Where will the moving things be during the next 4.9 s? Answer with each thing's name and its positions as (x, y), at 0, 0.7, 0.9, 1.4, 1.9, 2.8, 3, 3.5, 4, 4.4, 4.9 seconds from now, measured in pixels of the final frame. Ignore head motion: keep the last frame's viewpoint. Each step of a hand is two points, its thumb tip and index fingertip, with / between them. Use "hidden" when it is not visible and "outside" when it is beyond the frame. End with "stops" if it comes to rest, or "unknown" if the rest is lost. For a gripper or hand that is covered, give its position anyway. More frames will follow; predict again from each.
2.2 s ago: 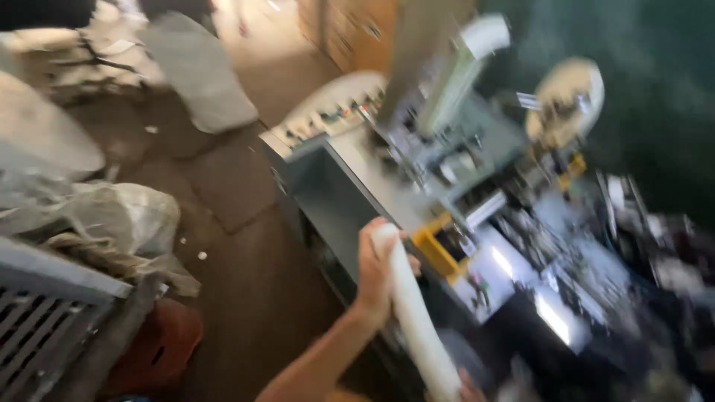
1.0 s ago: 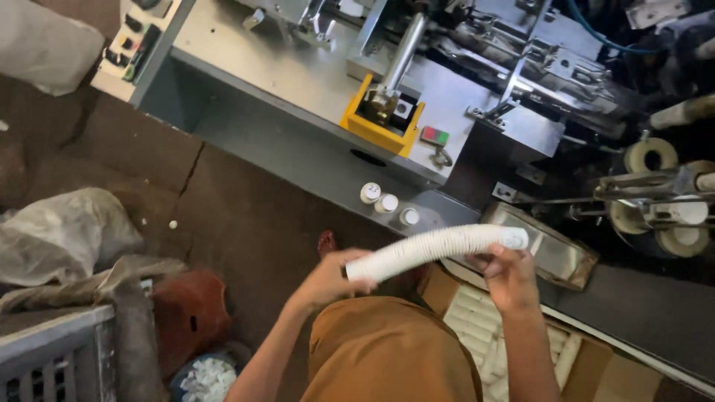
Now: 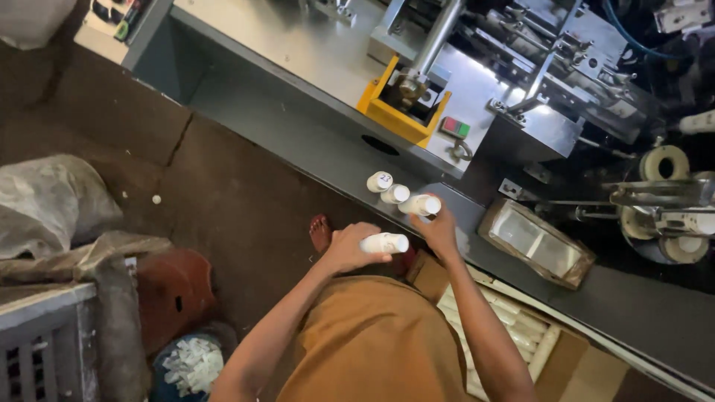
long white paper cup stack: (384, 243) (407, 241) (400, 240) (427, 249) (378, 249) (443, 247) (443, 228) (446, 227) stops
short white paper cup stack: (421, 205) (425, 207) (442, 212) (456, 247) (429, 219) stops
small white paper cup stack: hidden hidden hidden hidden (690, 222) (690, 222) (690, 222) (683, 216) outside (427, 268) (393, 254)
left hand: (388, 258)/(376, 242) (407, 260)/(405, 241) (403, 259)/(400, 241) (416, 263)/(423, 231) (384, 263)/(382, 243) (410, 272)/(419, 231) (389, 278)/(395, 257) (312, 263)/(313, 251) unknown
right hand: (411, 215)/(424, 195) (410, 213)/(428, 199) (422, 218)/(439, 204) (416, 261)/(430, 240) (420, 230)/(431, 207) (425, 252)/(439, 237) (430, 231)/(448, 217) (685, 239)/outside outside (422, 283)/(428, 259) (442, 236)/(459, 223)

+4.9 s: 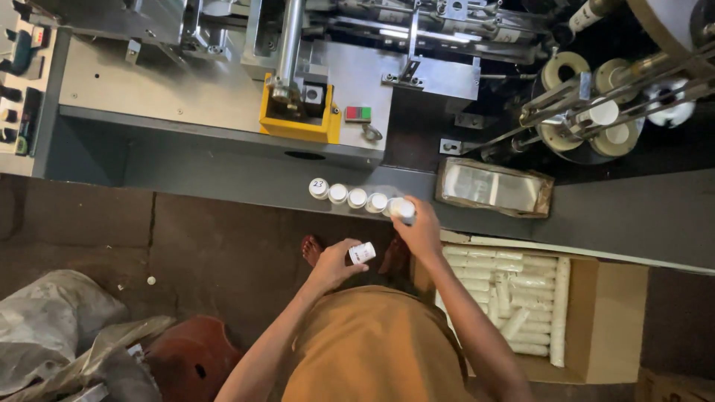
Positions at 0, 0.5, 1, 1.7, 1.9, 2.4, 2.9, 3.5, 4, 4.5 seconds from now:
small white paper cup stack: (361, 254) (337, 247) (278, 181) stops
clear plastic sleeve: hidden hidden hidden (507, 188) (510, 191) (437, 210) (389, 240) (407, 257) (397, 233) (395, 238)
left hand: (366, 268)/(358, 239) (341, 258)/(333, 237) (286, 186)/(274, 166) (347, 280)/(342, 272) (361, 270)/(354, 258) (412, 221)/(404, 228) (375, 222)/(377, 237) (388, 239)/(393, 241) (382, 214)/(380, 215) (382, 217)/(378, 219)
right hand: (394, 219)/(405, 201) (394, 260)/(401, 249) (402, 294)/(411, 287) (477, 182)/(477, 181) (488, 183)/(487, 188) (473, 234)/(469, 223) (427, 229)/(419, 220) (424, 226)/(416, 232) (402, 205)/(401, 200) (403, 206)/(400, 203)

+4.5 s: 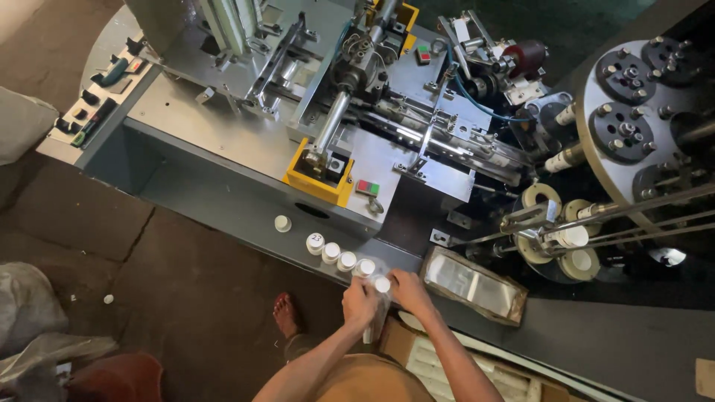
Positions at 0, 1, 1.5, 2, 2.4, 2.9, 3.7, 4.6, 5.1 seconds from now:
long white paper cup stack: (381, 287) (412, 312) (416, 321) hidden hidden hidden hidden hidden hidden
short white paper cup stack: (364, 268) (364, 268) (364, 268) (364, 268) (364, 268) (364, 268) (364, 268) (365, 291) (383, 302)
clear plastic sleeve: (377, 307) (413, 312) (417, 321) hidden hidden hidden hidden hidden hidden
clear plastic sleeve: hidden hidden hidden (478, 283) (454, 266) (391, 283) (365, 336) (365, 291) (384, 302)
left hand: (369, 283)/(365, 284) (389, 276)/(407, 291) (413, 316)/(403, 316) (380, 323)/(378, 314) (383, 327)/(382, 314) (378, 287)/(372, 292) (365, 309)/(360, 319) (354, 290)/(352, 286) unknown
right hand: (391, 277)/(389, 275) (394, 291)/(389, 290) (403, 331)/(415, 313) (454, 285)/(460, 281) (460, 273)/(463, 274) (409, 291)/(414, 277) (379, 311)/(375, 317) (368, 297)/(371, 290) (386, 287)/(379, 288)

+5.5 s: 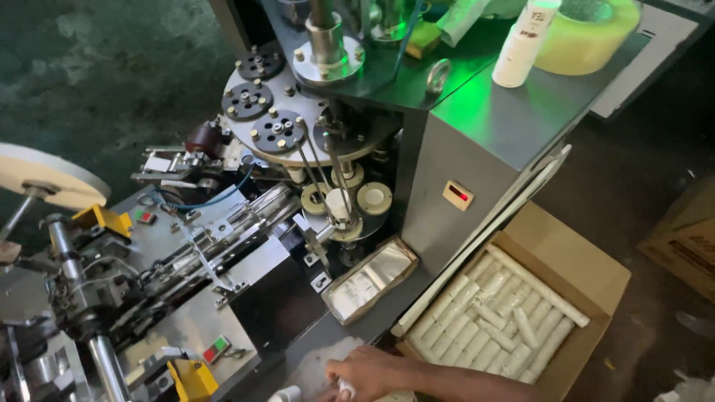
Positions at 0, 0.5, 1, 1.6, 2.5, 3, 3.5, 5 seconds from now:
short white paper cup stack: outside outside outside outside outside (327, 380) (314, 398) hidden
clear plastic sleeve: hidden (364, 287) (302, 384) outside outside (328, 383) (311, 401) hidden
right hand: (347, 400)/(341, 383) (351, 295)/(356, 288) (322, 367)/(327, 359) (305, 390)/(298, 384) (284, 384)/(279, 389) (326, 364)/(328, 365) outside (318, 378)/(322, 370)

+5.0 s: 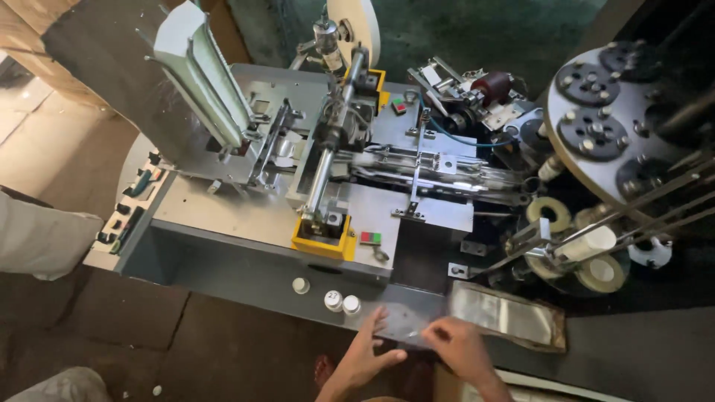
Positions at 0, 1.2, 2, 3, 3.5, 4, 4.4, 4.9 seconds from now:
short white paper cup stack: (351, 305) (351, 305) (386, 330) (461, 373) hidden hidden hidden hidden
small white paper cup stack: (301, 286) (301, 286) (301, 286) (301, 286) (301, 286) (299, 279) (296, 305) (318, 326)
white paper cup stack: (588, 243) (588, 243) (588, 243) (588, 243) (591, 237) (453, 300) (357, 344) (338, 325)
clear plastic sleeve: (403, 324) (369, 360) (386, 330) (460, 373) hidden hidden hidden hidden
left hand: (399, 348)/(385, 313) (351, 344)/(354, 352) (363, 337)/(362, 335) (447, 370)/(449, 367) (361, 350)/(365, 348) (305, 290)/(288, 268) (302, 309)/(293, 293) (314, 337)/(315, 309)
right hand: (424, 333)/(428, 331) (382, 339)/(379, 349) (387, 336)/(388, 327) (451, 379)/(458, 353) (574, 252)/(614, 234) unknown

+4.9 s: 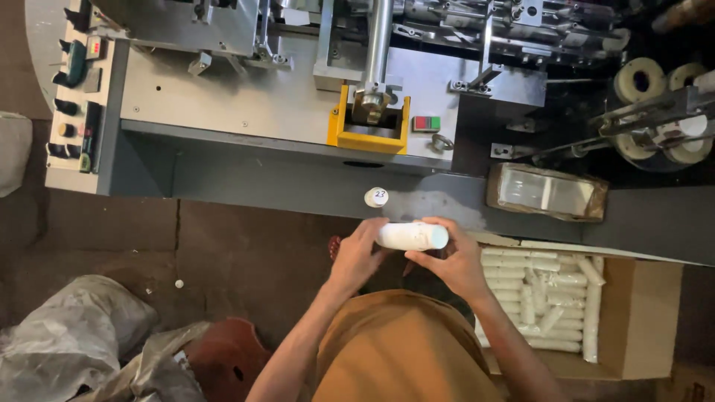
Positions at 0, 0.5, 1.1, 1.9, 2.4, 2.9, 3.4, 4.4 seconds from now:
white paper cup stack: (418, 236) (401, 207) (394, 203) (401, 203) stops
printed white paper cup stack: outside outside outside outside outside outside (453, 214) (391, 205)
left hand: (384, 246)/(386, 220) (369, 257)/(361, 233) (385, 259)/(381, 239) (377, 262)/(373, 244) unknown
right hand: (405, 258)/(417, 225) (395, 218)/(408, 199) (391, 215)/(400, 188) (428, 206)/(438, 200) outside outside (447, 224)/(455, 204) (437, 292)/(447, 282)

